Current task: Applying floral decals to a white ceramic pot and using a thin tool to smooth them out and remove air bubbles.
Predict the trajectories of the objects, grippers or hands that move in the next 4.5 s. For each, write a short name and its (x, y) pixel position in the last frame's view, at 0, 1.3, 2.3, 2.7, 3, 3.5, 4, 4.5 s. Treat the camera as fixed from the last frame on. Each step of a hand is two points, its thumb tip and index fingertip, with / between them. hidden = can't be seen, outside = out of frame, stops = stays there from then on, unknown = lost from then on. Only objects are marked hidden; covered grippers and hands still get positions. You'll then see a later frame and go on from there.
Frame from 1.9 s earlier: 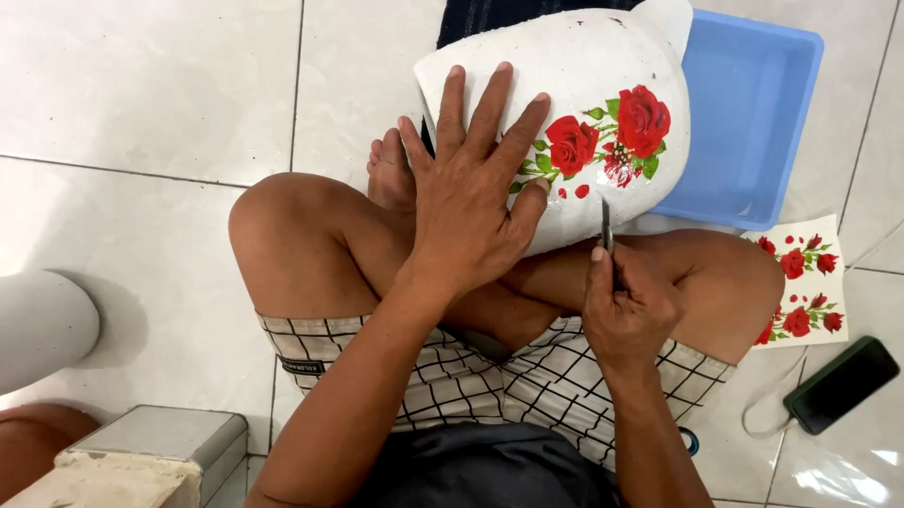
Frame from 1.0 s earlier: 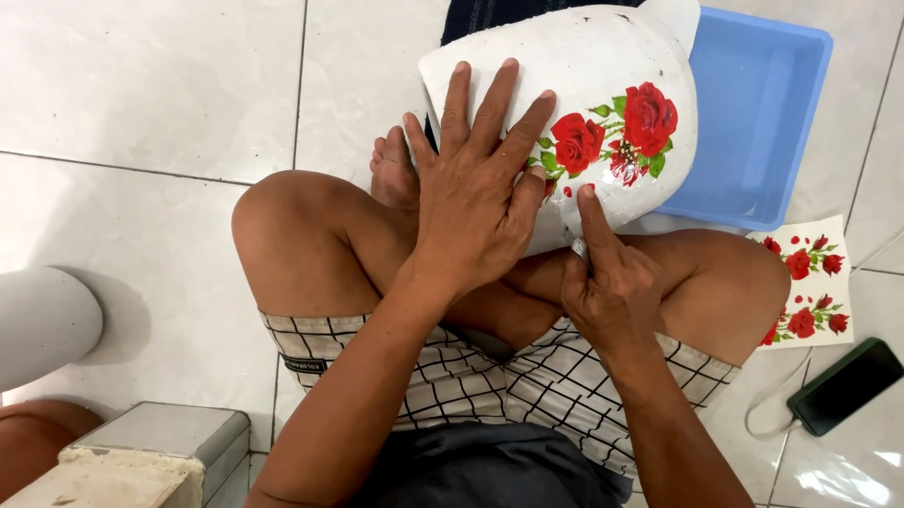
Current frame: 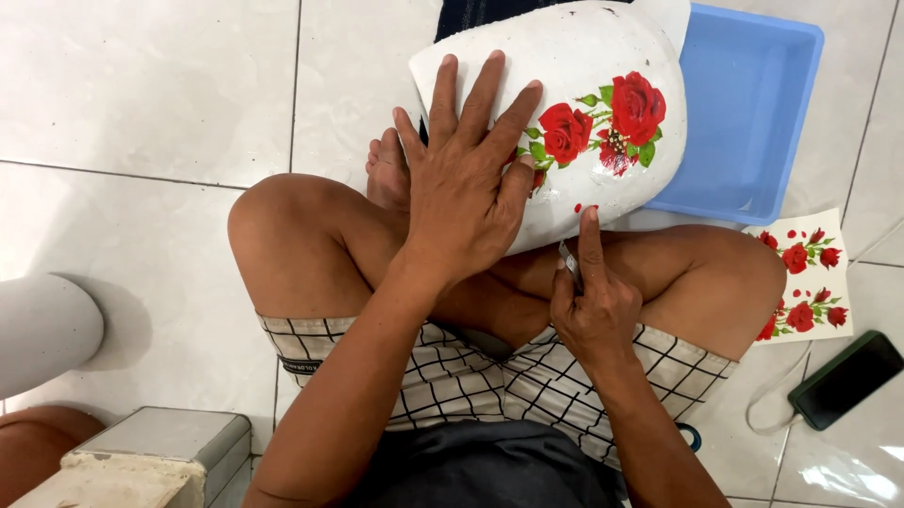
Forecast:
white ceramic pot with rose decals: (558, 116) (553, 128) (553, 129) (552, 128) (551, 125) (555, 140) (540, 116) (565, 120)
thin metal craft knife: (572, 268) (683, 252) (630, 258) (617, 248) (704, 251) (708, 212) (715, 87) (628, 292)
small red petal decal: (586, 207) (601, 215) (601, 215) (601, 215) (603, 214) (602, 231) (638, 157) (667, 165)
left hand: (524, 165)/(539, 93) (523, 165)/(529, 89) (520, 178)/(533, 97) (520, 188)/(535, 100) (490, 163)/(432, 85) (452, 148)/(487, 118) (465, 200)/(495, 110) (510, 238)/(479, 178)
right hand: (571, 267)/(595, 210) (670, 247)/(669, 227) (619, 252)/(634, 223) (609, 240)/(615, 220) (712, 235)/(709, 224) (730, 146)/(686, 141) (699, 11)/(657, 51) (585, 279)/(607, 253)

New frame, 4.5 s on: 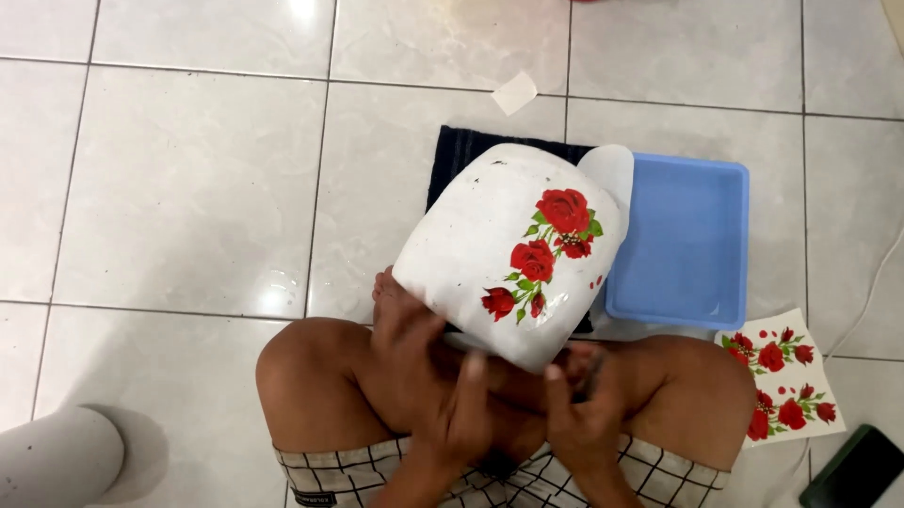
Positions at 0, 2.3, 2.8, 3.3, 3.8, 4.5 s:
white ceramic pot with rose decals: (514, 254) (483, 231) stops
thin metal craft knife: (589, 384) hidden hidden (547, 347) stops
small red petal decal: (596, 282) (567, 260) stops
left hand: (475, 354)/(446, 314) (515, 214)/(477, 140) stops

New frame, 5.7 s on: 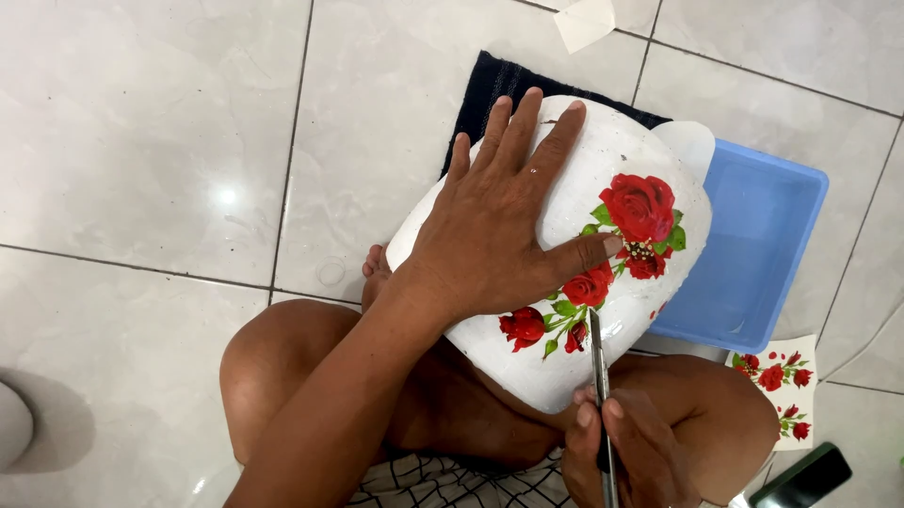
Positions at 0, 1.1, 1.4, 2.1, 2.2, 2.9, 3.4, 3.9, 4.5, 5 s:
thin metal craft knife: (605, 411) (600, 413) (600, 418) (622, 419) (632, 420) (643, 421) (647, 424) (631, 432) (695, 424) (687, 400)
left hand: (611, 245)/(572, 113) (617, 264)/(573, 113) stops
right hand: (583, 412)/(620, 405) (577, 412)/(612, 406) (580, 413)/(615, 409) (606, 419)/(632, 405) (613, 414)/(640, 405) (616, 421)/(646, 406) (617, 425)/(648, 411) (612, 426)/(641, 415) (692, 449)/(703, 429) (689, 390)/(675, 387)

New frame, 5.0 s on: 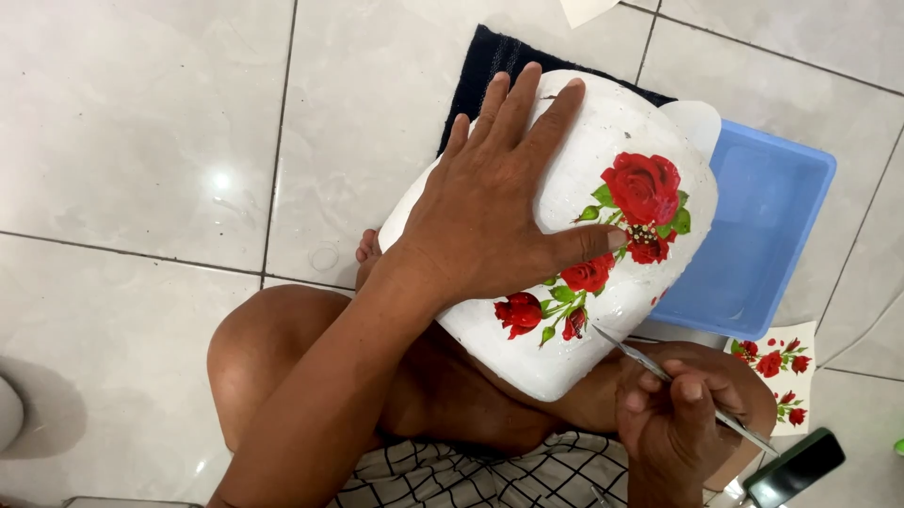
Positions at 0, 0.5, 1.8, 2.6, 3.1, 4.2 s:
thin metal craft knife: (688, 392) (686, 390) (686, 389) (633, 437) (618, 425) (610, 423)
right hand: (690, 382)/(676, 379) (692, 378)/(674, 375) (693, 375)/(676, 376) (644, 430)/(595, 408) (602, 413)/(632, 412) (596, 417)/(623, 409)

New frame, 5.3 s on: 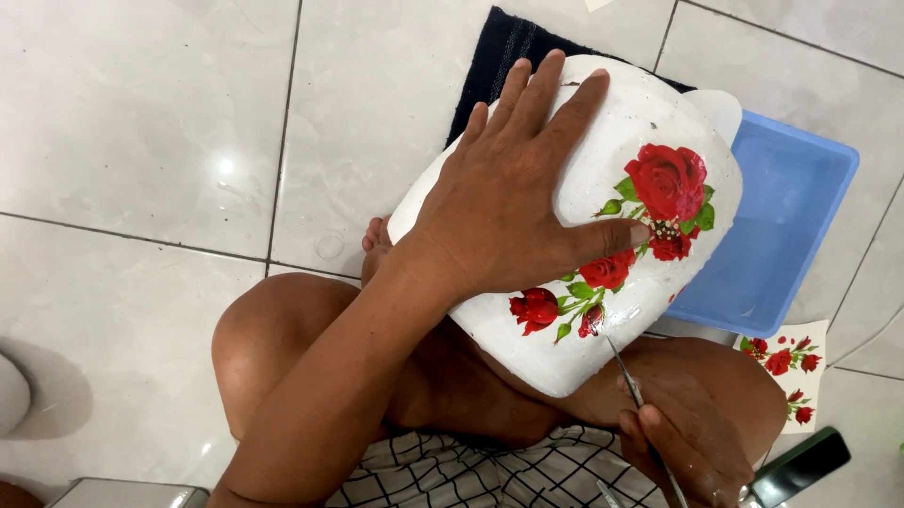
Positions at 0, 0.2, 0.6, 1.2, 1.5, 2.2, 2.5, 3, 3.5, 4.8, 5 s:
thin metal craft knife: (650, 426) (651, 427) (673, 432) (657, 408) (665, 415) (664, 405) (724, 398) (755, 369) (748, 358) stops
right hand: (616, 422)/(646, 411) (616, 430)/(646, 414) (654, 440)/(686, 419) (639, 397)/(666, 393) (656, 405)/(679, 400) (652, 386)/(685, 386) (690, 375)/(713, 366) (723, 362)/(729, 349) (707, 345)/(709, 334) (704, 339)/(709, 328) (701, 340)/(711, 329)

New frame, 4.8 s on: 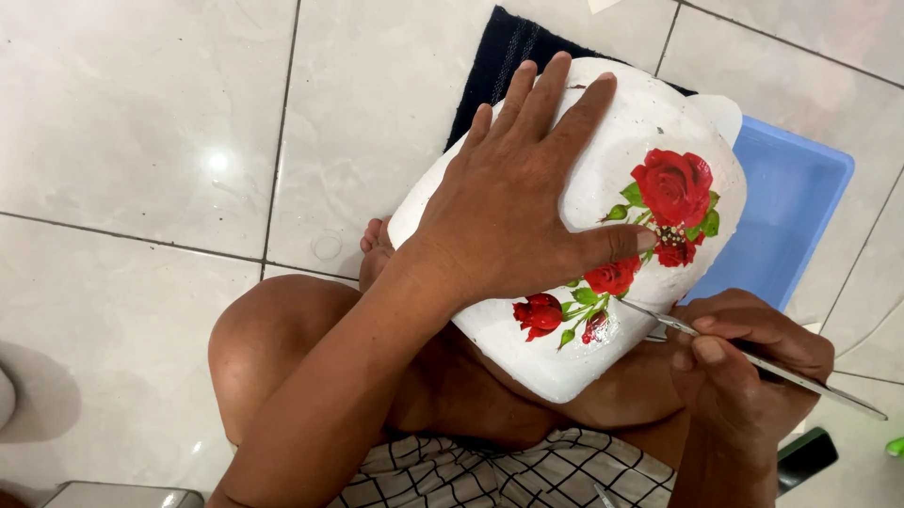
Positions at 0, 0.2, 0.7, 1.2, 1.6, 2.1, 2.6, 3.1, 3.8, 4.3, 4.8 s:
thin metal craft knife: (751, 358) (751, 358) (752, 358) (675, 404) (668, 402) (668, 400) (663, 400) (684, 406) (718, 404) (706, 401) (715, 411)
right hand: (704, 341)/(710, 330) (702, 342)/(712, 331) (708, 341)/(714, 332) (671, 385)/(681, 384) (666, 386)/(674, 391) (667, 385)/(675, 389) (661, 379)/(669, 389) (659, 375)/(680, 381) (686, 385)/(703, 369) (661, 376)/(683, 365) (670, 395)/(692, 376)

